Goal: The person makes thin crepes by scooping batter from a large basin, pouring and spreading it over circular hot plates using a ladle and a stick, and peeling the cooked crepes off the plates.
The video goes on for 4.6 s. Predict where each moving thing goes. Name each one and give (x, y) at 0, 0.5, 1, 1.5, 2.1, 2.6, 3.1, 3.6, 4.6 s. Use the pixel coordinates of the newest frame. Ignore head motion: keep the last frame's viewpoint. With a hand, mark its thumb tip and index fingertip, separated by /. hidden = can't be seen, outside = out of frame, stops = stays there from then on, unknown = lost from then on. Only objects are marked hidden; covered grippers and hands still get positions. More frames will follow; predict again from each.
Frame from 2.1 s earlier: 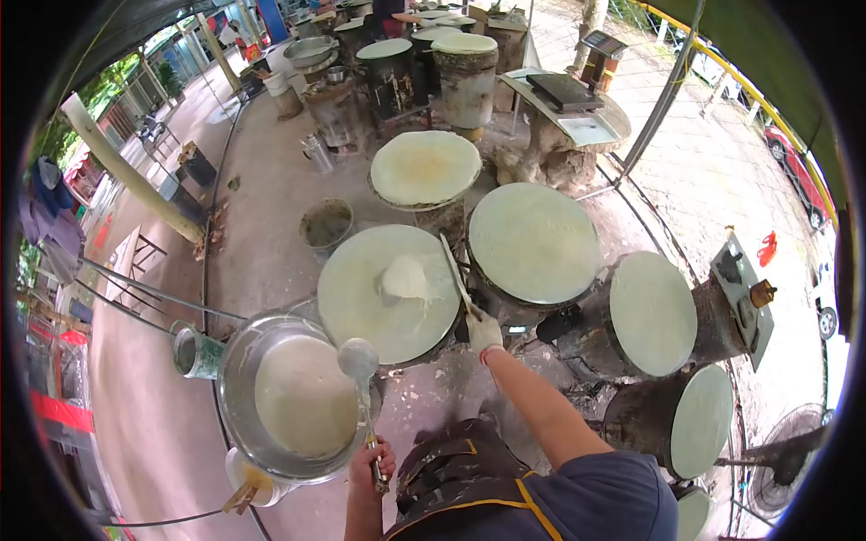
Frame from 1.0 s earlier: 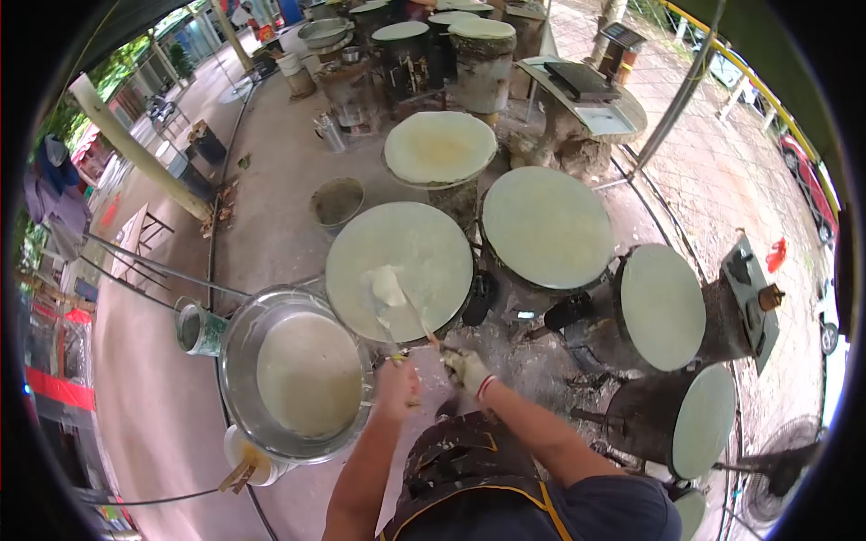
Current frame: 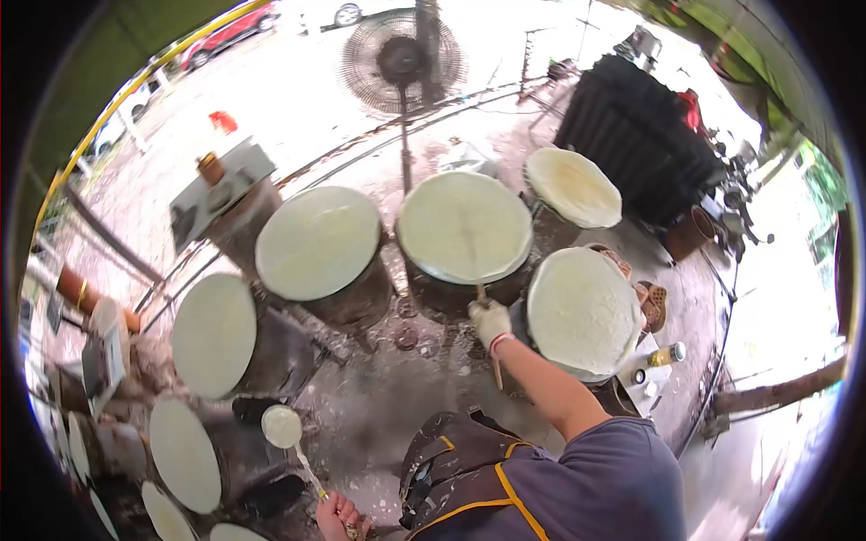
long-handled metal ladle: (300, 457) (408, 311) (436, 335) (467, 349) (448, 370) (439, 353) (453, 334) (396, 519) outside
long wooden spreading stick: (482, 298) (520, 219) (567, 246) (649, 314) (664, 224) (624, 98) (561, 201) (415, 351) outside
thin round pale crepe: (464, 226) (467, 224) (504, 242) (597, 313) (621, 273) (620, 182) (579, 184) stops
left hand: (330, 490)/(334, 503) (416, 365)/(420, 361) (428, 373)/(425, 385) (449, 391)/(452, 391) (444, 412)/(444, 415) (448, 389)/(450, 395) (476, 380)/(481, 393) (442, 539)/(450, 533) outside
right hand: (473, 305)/(475, 304) (517, 226)/(522, 236) (556, 261)/(553, 265) (643, 338)/(647, 341) (658, 273)/(658, 265) (648, 134)/(645, 134) (580, 210)/(578, 209) (459, 361)/(439, 345) outside

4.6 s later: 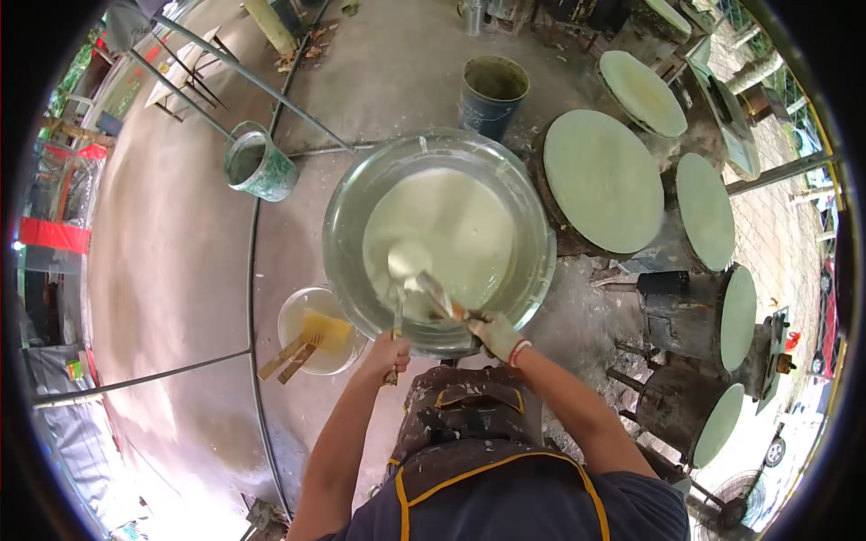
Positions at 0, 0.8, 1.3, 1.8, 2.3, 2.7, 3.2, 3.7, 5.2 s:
long-handled metal ladle: (401, 300) (430, 268) (447, 161) (634, 493) outside outside outside outside outside
long wooden spreading stick: (457, 311) (471, 296) (569, 250) (593, 498) outside outside outside outside outside
left hand: (411, 342)/(404, 342) (432, 303)/(427, 304) (449, 267)/(436, 255) (610, 502)/(605, 503) outside outside outside outside outside
right hand: (471, 322)/(466, 325) (476, 301)/(470, 304) (580, 291)/(562, 271) (573, 523)/(584, 511) outside outside outside outside outside

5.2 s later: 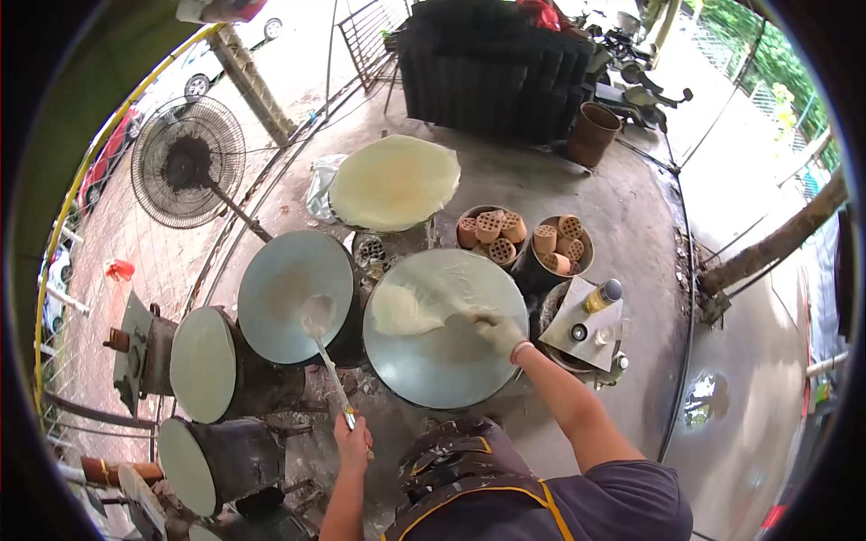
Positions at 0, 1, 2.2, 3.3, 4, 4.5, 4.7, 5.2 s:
long-handled metal ladle: (329, 365) (408, 430) (265, 472) (403, 505) (438, 484) (427, 478) (441, 476) (438, 461)
long wooden spreading stick: (467, 315) (481, 335) (390, 438) (513, 425) (519, 353) (525, 379) (508, 363) (499, 366)
left hand: (360, 417)/(358, 415) (428, 486)/(417, 478) (297, 521)/(297, 515) outside/(425, 538) (448, 535)/(451, 527) (434, 520)/(434, 512) (446, 516)/(446, 509) (453, 493)/(450, 493)
right hand: (480, 323)/(476, 319) (493, 336)/(490, 336) (386, 445)/(394, 439) (519, 436)/(521, 433) (521, 372)/(521, 360) (525, 390)/(522, 381) (519, 379)/(516, 367) (522, 378)/(514, 372)

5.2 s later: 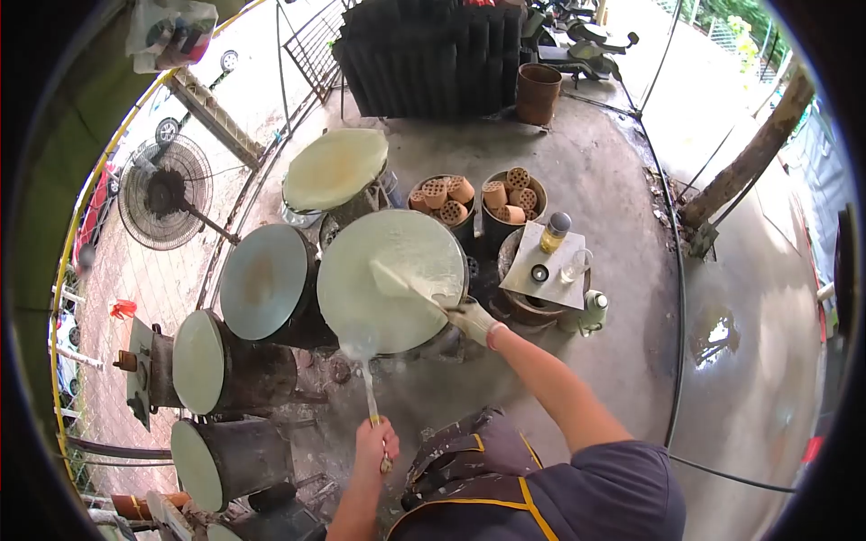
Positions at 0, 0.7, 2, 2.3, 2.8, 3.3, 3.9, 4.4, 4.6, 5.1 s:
long-handled metal ladle: (369, 388) (358, 339) (238, 258) (224, 257) (216, 274) (204, 299) (176, 310) (176, 362) (176, 369) (187, 374)
long wooden spreading stick: (430, 299) (447, 327) (283, 288) (268, 278) (259, 279) (268, 273) (250, 280) (251, 259) (262, 294) (274, 277)
left hand: (388, 423)/(387, 423) (372, 390)/(374, 385) (230, 292)/(231, 283) (219, 294)/(218, 280) (205, 314)/(206, 295) (195, 340)/(194, 324) (189, 339)/(190, 334) (192, 378)/(193, 375) (192, 384)/(193, 380) (202, 393)/(203, 388)
right hand: (454, 307)/(449, 304) (456, 339)/(452, 331) (277, 295)/(282, 291) (266, 283)/(273, 283) (259, 285)/(266, 282) (267, 277)/(270, 275) (251, 281)/(254, 282) (252, 259)/(254, 262) (270, 285)/(276, 292) (276, 275)/(283, 277)

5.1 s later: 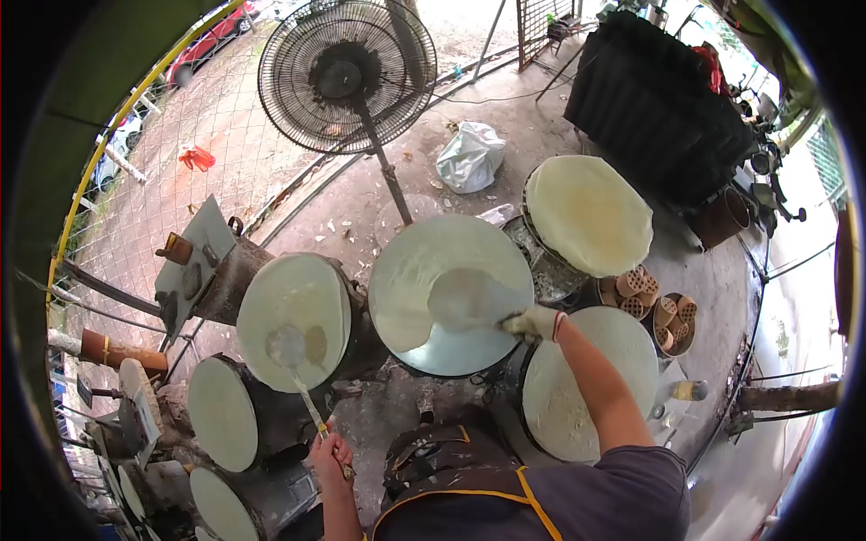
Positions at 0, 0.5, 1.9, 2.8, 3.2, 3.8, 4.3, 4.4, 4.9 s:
long-handled metal ladle: (304, 392) (312, 409) (280, 434) (389, 446) (350, 429) (367, 419) (385, 432) (384, 428) (419, 385)
long wooden spreading stick: (495, 325) (494, 323) (432, 401) (496, 389) (503, 361) (509, 346) (491, 344) (510, 322) (457, 392)
left hand: (330, 435)/(330, 423) (327, 450)/(333, 440) (278, 474)/(285, 466) (381, 494)/(391, 486) (345, 478)/(352, 468) (358, 466)/(363, 457) (379, 464)/(386, 463) (379, 456)/(383, 460) (431, 416)/(427, 416)
right hand: (504, 328)/(506, 331) (497, 328)/(493, 327) (421, 413)/(428, 411) (500, 419)/(501, 414) (497, 365)/(506, 352) (512, 355)/(517, 344) (498, 359)/(495, 351) (508, 333)/(505, 325) (462, 413)/(460, 406)

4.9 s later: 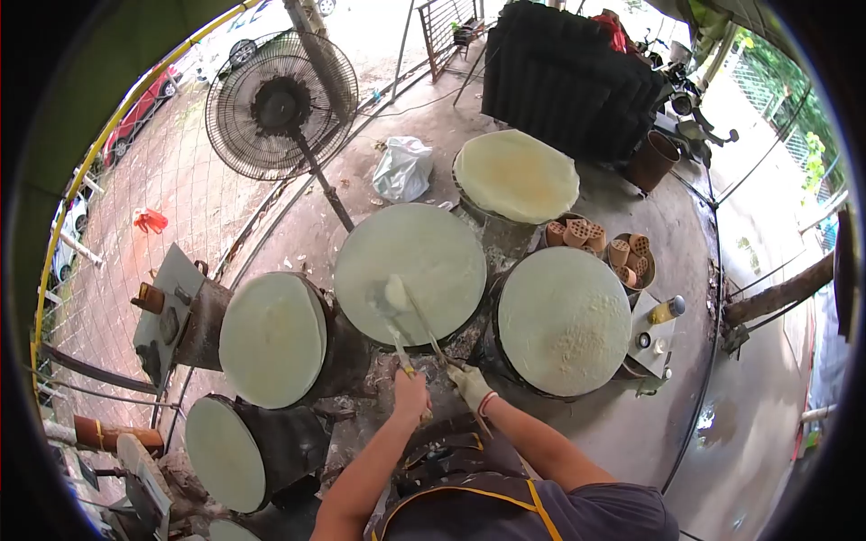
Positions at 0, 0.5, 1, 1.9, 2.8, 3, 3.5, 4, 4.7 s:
long-handled metal ladle: (399, 345) (341, 394) (223, 504) outside (209, 456) (203, 455) (204, 456) (218, 458) (277, 383)
long wooden spreading stick: (438, 353) (414, 364) (210, 403) (211, 393) (264, 269) (294, 273) (300, 300) (305, 278) (489, 197)
thin round pale crepe: (225, 454) (225, 454) (225, 454) (222, 450) (264, 343) (264, 343) (261, 346) (251, 330) (507, 145)
left hand: (418, 372)/(415, 373) (356, 440)/(361, 435) (246, 520)/(244, 514) outside (223, 481)/(226, 476) (219, 479)/(218, 484) (219, 477)/(221, 472) (235, 477)/(236, 473) (291, 416)/(296, 413)
right hand: (449, 372)/(446, 367) (428, 376)/(422, 365) (223, 420)/(228, 411) (215, 417)/(218, 416) (268, 290)/(277, 288) (289, 282)/(304, 278) (302, 320)/(313, 314) (295, 291)/(296, 288) (513, 200)/(515, 196)

